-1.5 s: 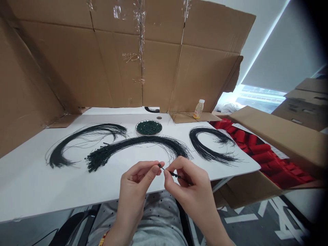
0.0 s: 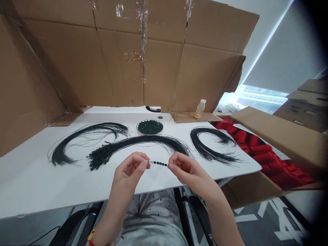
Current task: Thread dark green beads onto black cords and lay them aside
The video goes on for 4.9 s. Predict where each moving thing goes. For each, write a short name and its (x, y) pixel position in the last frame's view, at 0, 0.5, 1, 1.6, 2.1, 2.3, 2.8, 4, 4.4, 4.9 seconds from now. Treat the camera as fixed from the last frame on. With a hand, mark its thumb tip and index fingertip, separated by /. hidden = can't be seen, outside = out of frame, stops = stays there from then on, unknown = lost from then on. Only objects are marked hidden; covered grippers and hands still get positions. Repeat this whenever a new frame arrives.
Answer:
black cord with dark green beads: (161, 163) (161, 169) (160, 175) (158, 178) (157, 179) (154, 182) (99, 145) hidden (98, 147) hidden
thin black cord: hidden hidden hidden hidden hidden hidden hidden hidden (70, 166) (62, 192)
dark green bead: (155, 163) (156, 170) hidden hidden hidden hidden hidden hidden hidden hidden
left hand: (147, 159)/(145, 169) (152, 174)/(151, 171) (153, 181)/(153, 183) (156, 186)/(157, 186) (155, 186)/(154, 186) (151, 188)/(151, 189) (94, 146)/(92, 149) (35, 159)/(49, 153) (60, 170)/(75, 164) (70, 161)/(75, 162)
right hand: (167, 162)/(172, 171) (165, 167)/(170, 172) (161, 174)/(167, 177) (159, 177)/(167, 179) (160, 179)/(167, 181) (158, 184)/(162, 187) (188, 151)/(187, 156) (81, 162)/(85, 158) (70, 172)/(74, 165) (59, 217)/(55, 218)

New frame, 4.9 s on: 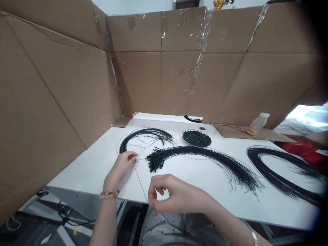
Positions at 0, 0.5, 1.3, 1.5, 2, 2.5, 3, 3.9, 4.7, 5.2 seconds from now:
thin black cord: (141, 183) (141, 196) (223, 191) (230, 203) (190, 170) (189, 172) (194, 169) (206, 172) stops
thin black cord: hidden hidden hidden hidden hidden hidden (320, 175) (263, 172) (255, 173) (254, 176)
left hand: (137, 156)/(139, 158) (138, 148)/(139, 150) (204, 184)/(213, 182) (225, 203)/(234, 209) (231, 206)/(234, 209) (233, 208)/(232, 208) (236, 204)/(235, 209) (259, 178)/(249, 177) (257, 178)/(251, 176) (258, 180)/(254, 178)

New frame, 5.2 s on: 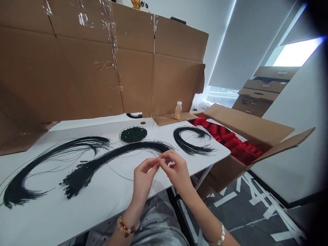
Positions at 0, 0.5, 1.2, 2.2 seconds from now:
thin black cord: (122, 176) (127, 176) (163, 183) (133, 186)
thin black cord: (158, 160) (154, 171) (163, 185) (134, 186)
left hand: (161, 162)/(160, 162) (167, 169)/(170, 168) (120, 191)/(118, 206) (130, 187)/(132, 191)
right hand: (159, 158)/(158, 162) (160, 169)/(155, 175) (284, 143)/(280, 146) (137, 185)/(138, 192)

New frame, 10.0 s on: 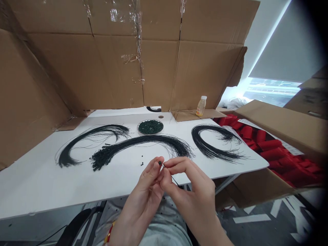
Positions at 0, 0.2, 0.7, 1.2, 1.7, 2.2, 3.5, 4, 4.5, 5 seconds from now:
thin black cord: (175, 181) (175, 182) (175, 182) (174, 182) (177, 181) hidden (161, 161) (155, 163) (157, 167) (157, 166)
left hand: (158, 163)/(157, 160) (160, 163)/(158, 160) (161, 162)/(159, 161) (161, 162)/(160, 161) (163, 162)/(160, 162) (138, 164)/(140, 164) (145, 159)/(145, 162) (152, 161)/(154, 163) (154, 165)/(153, 163) (155, 163)/(155, 163)
right hand: (169, 171)/(169, 181) (168, 171)/(168, 180) (167, 172)/(168, 180) (167, 171)/(168, 181) (168, 170)/(168, 180) (187, 158)/(191, 168) (163, 161)/(167, 168) (155, 164)/(158, 169) (159, 172)/(162, 176) (159, 170)/(162, 175)

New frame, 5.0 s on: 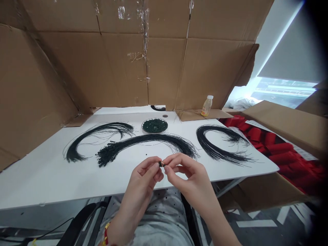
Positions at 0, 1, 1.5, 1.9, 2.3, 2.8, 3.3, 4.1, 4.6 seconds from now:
left hand: (161, 162)/(161, 162) (158, 163)/(159, 164) (159, 165)/(161, 165) (159, 166)/(164, 167) (159, 166)/(164, 167) (160, 163)/(162, 163) (160, 164)/(162, 163) (160, 163)/(162, 161) (158, 159)/(156, 155)

